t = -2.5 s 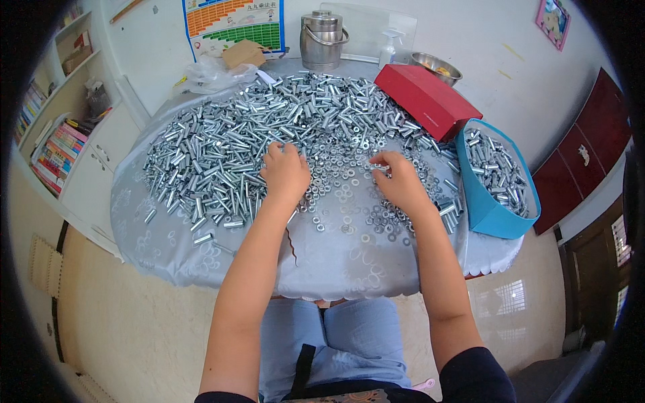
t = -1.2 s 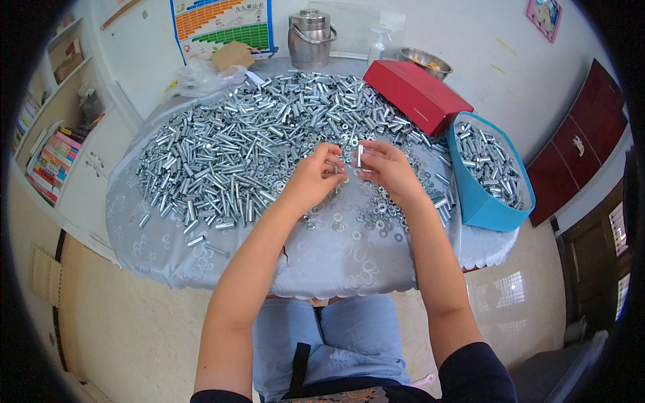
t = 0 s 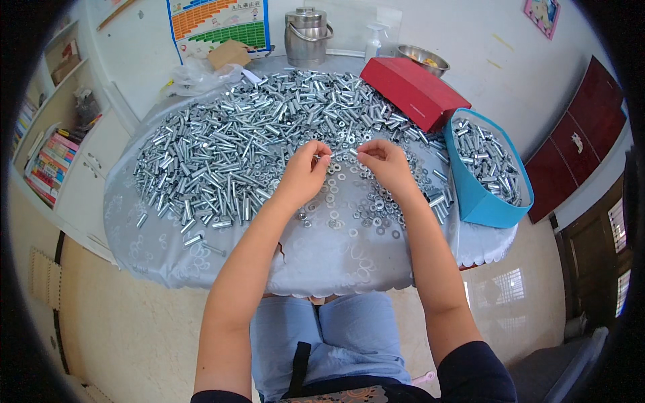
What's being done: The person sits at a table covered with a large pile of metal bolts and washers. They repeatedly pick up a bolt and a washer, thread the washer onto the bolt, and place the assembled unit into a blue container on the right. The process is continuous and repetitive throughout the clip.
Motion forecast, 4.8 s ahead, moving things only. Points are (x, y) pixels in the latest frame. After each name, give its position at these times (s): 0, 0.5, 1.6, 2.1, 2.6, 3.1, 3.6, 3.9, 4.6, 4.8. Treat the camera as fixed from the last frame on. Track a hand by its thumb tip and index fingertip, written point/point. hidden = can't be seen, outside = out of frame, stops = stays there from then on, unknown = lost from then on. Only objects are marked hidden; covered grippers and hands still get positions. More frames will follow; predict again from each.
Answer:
silver metal sleeve: (354, 152) (353, 153) (350, 166) (345, 157) (346, 154) (337, 157) (323, 149) (321, 148) (323, 149) (328, 153)
flat metal washer: hidden hidden hidden hidden hidden hidden hidden hidden (337, 188) (345, 171)
left hand: (328, 159)/(327, 152) (326, 155)/(326, 151) (316, 143)/(315, 140) (338, 160)/(337, 160) (339, 156)/(343, 158) (335, 141)/(338, 166) (318, 135)/(315, 164) (313, 135)/(314, 163) (316, 136)/(315, 164) (323, 141)/(319, 168)
right hand: (359, 156)/(360, 150) (360, 156)/(358, 150) (351, 166)/(347, 161) (355, 152)/(356, 142) (353, 144)/(348, 140) (346, 152)/(340, 150) (337, 195)/(333, 183) (338, 195)/(333, 186) (340, 191)/(341, 182) (347, 174)/(350, 168)

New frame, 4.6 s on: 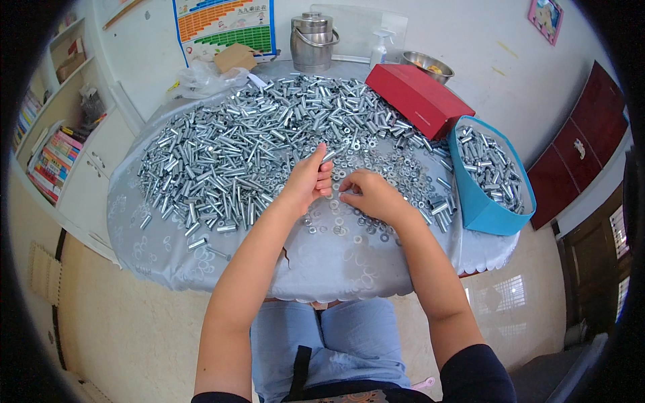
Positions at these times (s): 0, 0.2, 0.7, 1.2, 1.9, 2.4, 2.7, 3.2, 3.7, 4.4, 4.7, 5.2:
silver metal sleeve: (330, 155) (334, 160) (340, 163) (338, 164) (304, 149) (311, 151) (324, 157) (335, 162) (336, 163) (332, 160) (330, 160) (335, 163)
flat metal washer: (342, 194) (351, 178) (354, 157) (344, 161) hidden hidden hidden hidden hidden hidden hidden hidden
small metal lock washer: hidden hidden hidden hidden hidden (321, 205) (351, 157) (353, 157) (350, 158) (341, 156) (339, 155) (343, 159)
left hand: (322, 142)/(321, 170) (329, 148)/(324, 174) (335, 151)/(326, 178) (332, 150)/(326, 178) (295, 137)/(298, 165) (302, 140)/(304, 168) (317, 144)/(311, 172) (328, 146)/(319, 177) (328, 147)/(325, 178) (323, 146)/(325, 173) (323, 145)/(321, 174) (329, 149)/(324, 176)
right hand: (345, 198)/(346, 189) (352, 181)/(355, 175) (360, 158)/(357, 153) (350, 166)/(345, 159) (328, 217)/(321, 207) (327, 209)/(326, 203) (356, 157)/(353, 156) (357, 155)/(354, 154) (355, 158)/(352, 156) (349, 167)/(345, 153) (348, 167)/(342, 152) (351, 164)/(349, 155)

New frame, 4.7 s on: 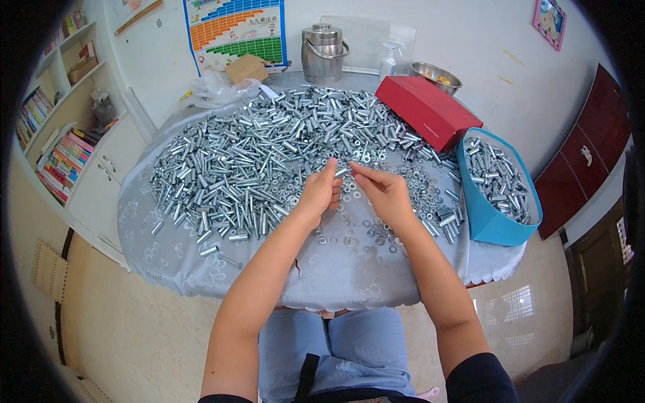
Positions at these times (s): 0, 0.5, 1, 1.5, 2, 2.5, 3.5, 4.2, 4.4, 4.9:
silver metal sleeve: (341, 172) (346, 175) (338, 168) (338, 168) (345, 175) (347, 176) (351, 184) stops
silver hex nut: hidden hidden hidden (379, 193) (369, 163) (359, 170) (360, 182) (360, 180) (357, 183) (356, 184)
left hand: (334, 158)/(332, 186) (340, 162)/(335, 188) (334, 157)/(327, 183) (334, 158)/(327, 183) (341, 163)/(333, 188) (341, 164)/(329, 188) (345, 168)/(344, 198) (343, 164)/(339, 190) (341, 166)/(339, 192) (344, 169)/(345, 194)
right hand: (358, 179)/(353, 165) (361, 177)/(359, 167) (359, 177)/(353, 161) (382, 198)/(381, 189) (374, 171)/(372, 161) (362, 176)/(360, 166) (358, 181)/(363, 190) (359, 180)/(366, 194) (357, 185)/(366, 199) (354, 185)/(353, 186)

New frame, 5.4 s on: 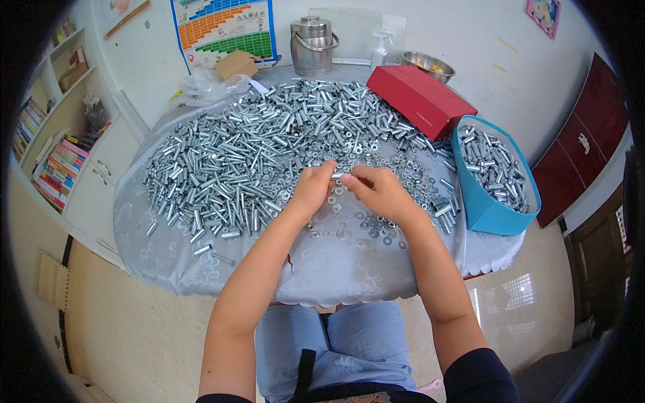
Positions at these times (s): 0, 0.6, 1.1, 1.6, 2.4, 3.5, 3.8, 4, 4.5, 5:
silver metal sleeve: (337, 175) (339, 180) (339, 180) (338, 179) (343, 174) (340, 175) (334, 175) (360, 155) hidden hidden
left hand: (331, 159)/(332, 186) (334, 164)/(331, 191) (333, 164)/(328, 192) (334, 163)/(330, 192) (338, 161)/(336, 180) (330, 162)/(327, 180) (325, 159)/(324, 177) (320, 155)/(325, 176) (328, 156)/(330, 172) (305, 165)/(295, 153)
right hand: (344, 180)/(355, 190) (345, 191)/(358, 202) (343, 181)/(351, 188) (344, 179)/(352, 184) (346, 172)/(353, 198) (350, 169)/(366, 196) (342, 170)/(345, 191) (375, 152)/(369, 167) (438, 128)/(429, 136) (405, 154)/(422, 154)

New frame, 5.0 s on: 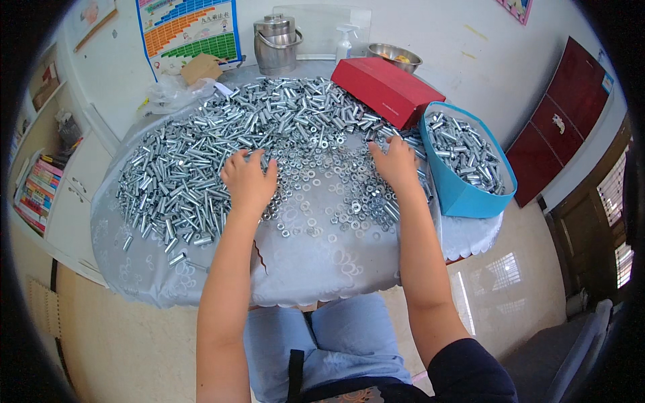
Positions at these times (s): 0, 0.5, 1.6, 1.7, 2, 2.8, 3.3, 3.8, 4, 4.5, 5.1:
silver threaded bolt: hidden hidden (276, 143) (284, 152) (300, 159) (316, 169) (318, 172) (317, 166) hidden hidden hidden
silver metal sleeve: hidden hidden (348, 159) (347, 157) (331, 169) (317, 180) (323, 179) (326, 164) (322, 161) (320, 163) (306, 157)
left hand: (272, 164)/(261, 153) (259, 168)/(242, 162) (273, 145)/(274, 141) (278, 143)/(280, 141) (293, 147)/(294, 145) (312, 168)/(310, 163) (315, 178)/(317, 170) (312, 168)/(317, 171) (311, 168)/(321, 174) (310, 162)/(314, 171) (299, 147)/(296, 174)
right hand: (372, 145)/(390, 144) (372, 154)/(401, 155) (348, 156)/(347, 129) (346, 156)/(346, 130) (330, 170)/(331, 137) (313, 194)/(308, 164) (319, 195)/(321, 183) (322, 170)/(325, 163) (318, 170)/(323, 164) (327, 148)/(315, 157) (316, 165)/(314, 162)

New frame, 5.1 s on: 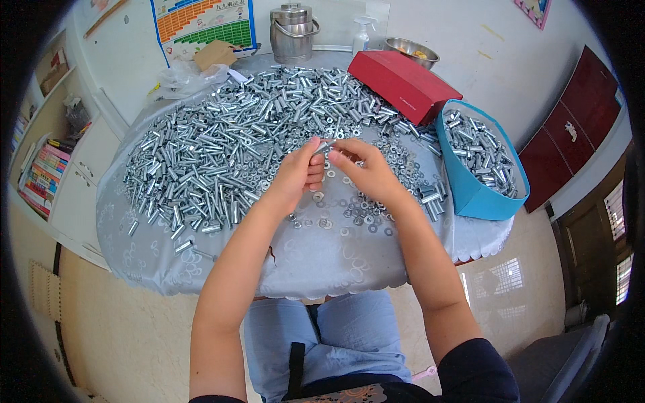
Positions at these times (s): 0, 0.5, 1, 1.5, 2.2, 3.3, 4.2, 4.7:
right hand: (332, 156)/(330, 153) (348, 186)/(350, 176) (348, 185)/(353, 176) (349, 184)/(353, 178) (349, 183)/(352, 174) (346, 185)/(351, 177) (348, 154)/(350, 153) (343, 153)/(344, 149)

